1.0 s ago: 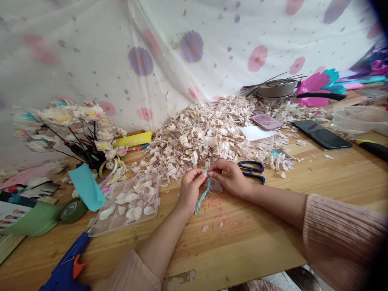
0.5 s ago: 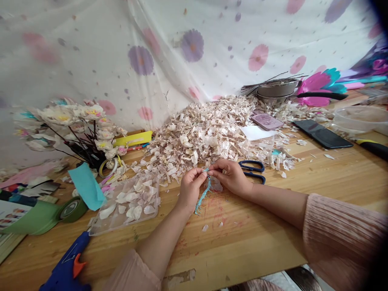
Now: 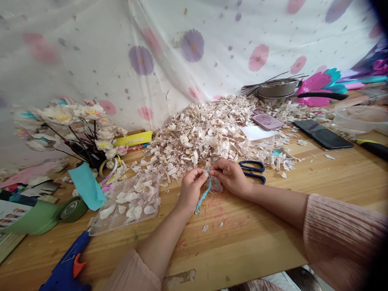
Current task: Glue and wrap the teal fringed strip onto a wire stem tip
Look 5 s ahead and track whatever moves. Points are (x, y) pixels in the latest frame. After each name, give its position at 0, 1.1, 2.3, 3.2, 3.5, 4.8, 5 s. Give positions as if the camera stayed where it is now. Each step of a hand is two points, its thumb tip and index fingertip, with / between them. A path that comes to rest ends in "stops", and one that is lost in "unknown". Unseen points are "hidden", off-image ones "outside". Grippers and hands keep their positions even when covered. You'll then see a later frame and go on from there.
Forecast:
right hand: (209, 170)/(211, 176) (209, 168)/(222, 181) (210, 170)/(221, 180) (208, 174)/(213, 178) (211, 171)/(213, 177) (210, 171)/(211, 174) (210, 171)/(210, 174)

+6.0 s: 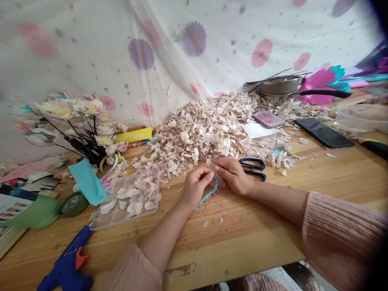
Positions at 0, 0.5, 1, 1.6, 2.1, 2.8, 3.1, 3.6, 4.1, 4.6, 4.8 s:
left hand: (215, 173)/(215, 179) (213, 173)/(216, 176) (210, 171)/(211, 171) (210, 171)/(210, 173) (207, 170)/(208, 172) (210, 171)/(210, 174) (210, 171)/(212, 174) (208, 171)/(211, 169) (209, 170)/(209, 172) stops
right hand: (212, 167)/(221, 177) (211, 165)/(221, 175) (210, 167)/(215, 175) (209, 170)/(210, 172) (209, 169)/(207, 171) (210, 166)/(212, 172) (211, 166)/(214, 172) (211, 166)/(214, 173) (212, 166)/(211, 170) (208, 170)/(205, 170) (209, 170)/(205, 170)

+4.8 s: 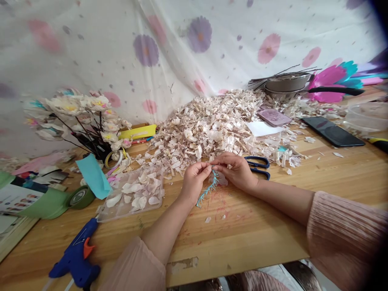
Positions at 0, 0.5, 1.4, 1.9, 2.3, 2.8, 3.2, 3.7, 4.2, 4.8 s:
right hand: (212, 167)/(209, 167) (212, 165)/(214, 170) (216, 164)/(220, 171) (215, 167)/(210, 168) (212, 168)/(212, 170) (214, 164)/(219, 172) (214, 167)/(211, 166) (212, 167)/(210, 168) (215, 163)/(217, 169) (215, 164)/(224, 174)

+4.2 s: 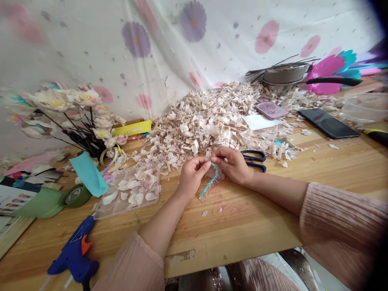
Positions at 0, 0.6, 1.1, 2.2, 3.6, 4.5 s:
right hand: (211, 157)/(213, 164) (211, 158)/(221, 169) (209, 158)/(218, 168) (210, 158)/(210, 164) (208, 160)/(209, 163) (211, 157)/(220, 168)

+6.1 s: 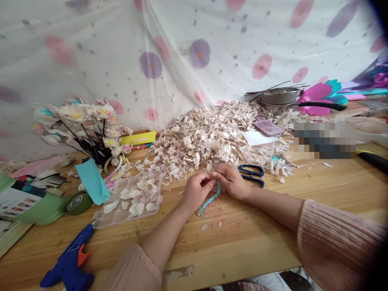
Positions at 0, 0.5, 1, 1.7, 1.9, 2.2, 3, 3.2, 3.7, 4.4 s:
teal fringed paper strip: (212, 199) (209, 196) (213, 194) (212, 190) (215, 188) (213, 187) (210, 182) (211, 182) (206, 177) (211, 183)
left hand: (216, 181)/(215, 186) (209, 174)/(209, 176) (210, 173)/(207, 175) (207, 172)/(203, 170) (206, 171)/(203, 171) (205, 171)/(201, 169) (209, 174)/(202, 167) (208, 173)/(202, 168) (202, 171)/(195, 166) (203, 173)/(196, 163)
right hand: (210, 173)/(222, 182) (206, 181)/(211, 181) (206, 181)/(209, 182) (208, 186)/(212, 186) (210, 184)/(209, 183) (208, 183)/(209, 183) (206, 184)/(211, 185) (206, 181)/(211, 186) (208, 182)/(205, 180) (252, 219)/(241, 214)

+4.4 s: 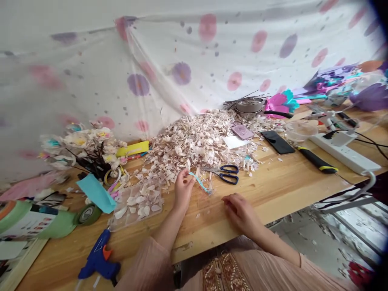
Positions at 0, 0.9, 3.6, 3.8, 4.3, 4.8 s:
teal fringed paper strip: (201, 183) (193, 177) stops
dark wire stem: hidden hidden (229, 100) (227, 167) (202, 203) (195, 207)
left hand: (194, 177)/(187, 169) (208, 197)/(201, 181) (220, 202)/(222, 202) (209, 193)/(210, 194) (149, 222)/(152, 217) (99, 251)/(94, 248)
right hand: (228, 204)/(222, 203) (214, 214)/(203, 192) (233, 102)/(233, 103) (227, 161)/(224, 160) (205, 214)/(198, 200) (198, 218)/(196, 216)

